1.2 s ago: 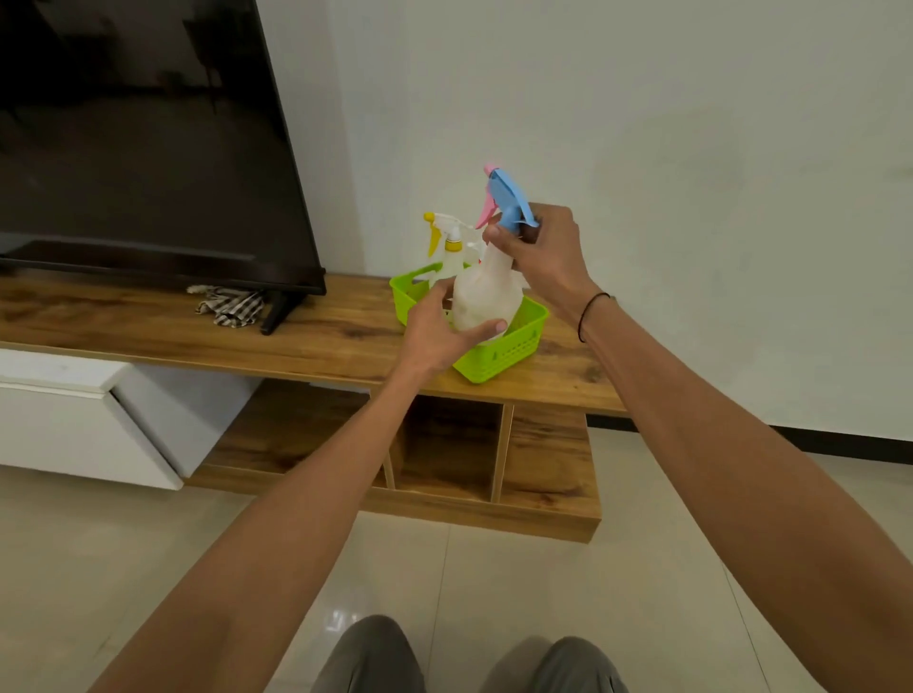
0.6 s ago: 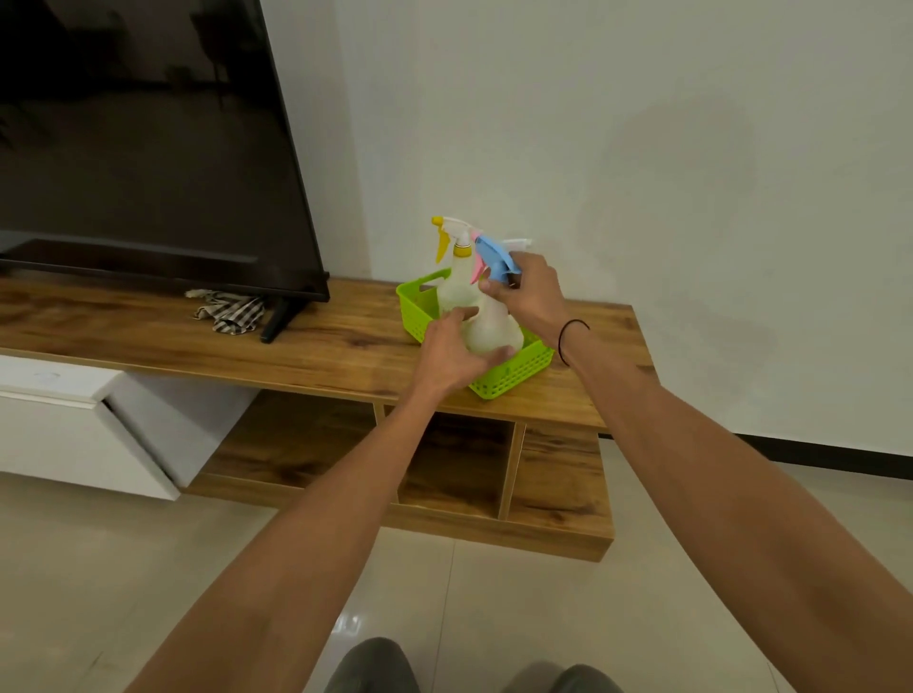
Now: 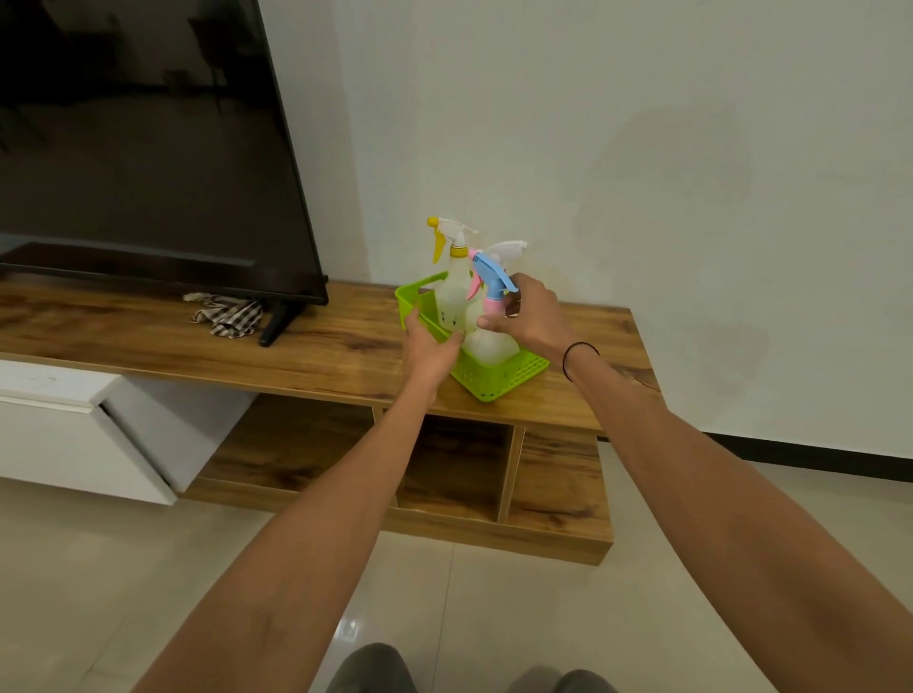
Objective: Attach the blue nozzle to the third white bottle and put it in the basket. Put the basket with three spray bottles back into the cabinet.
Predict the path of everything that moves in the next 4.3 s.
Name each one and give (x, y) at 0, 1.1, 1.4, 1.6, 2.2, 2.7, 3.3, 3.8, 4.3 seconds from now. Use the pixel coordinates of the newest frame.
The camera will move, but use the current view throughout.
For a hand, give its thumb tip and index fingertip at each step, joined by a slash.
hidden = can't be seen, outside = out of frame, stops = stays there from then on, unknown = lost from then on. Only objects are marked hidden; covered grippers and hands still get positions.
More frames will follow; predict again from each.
white spray bottle with blue nozzle: (491, 326) (511, 368) (522, 434) (527, 516) (543, 608) (561, 581) (559, 531) (552, 509) (547, 470)
green plastic basket: (475, 347) (516, 398) (532, 478) (540, 578) (564, 634) (581, 577) (576, 523) (567, 499) (567, 476)
left hand: (462, 330)/(416, 306) (469, 364)/(482, 356) (473, 423)/(488, 411) (474, 483)/(487, 481) (508, 572)/(510, 531) (530, 550)/(536, 514) (534, 510)/(536, 481) (540, 511)/(526, 494) (534, 480)/(515, 472)
right hand: (475, 322)/(498, 298) (581, 391)/(566, 381) (617, 473)/(587, 445) (636, 566)/(601, 545) (636, 665)/(621, 617) (641, 626)/(630, 596) (623, 558)/(616, 546) (612, 527)/(604, 518) (602, 495)/(599, 488)

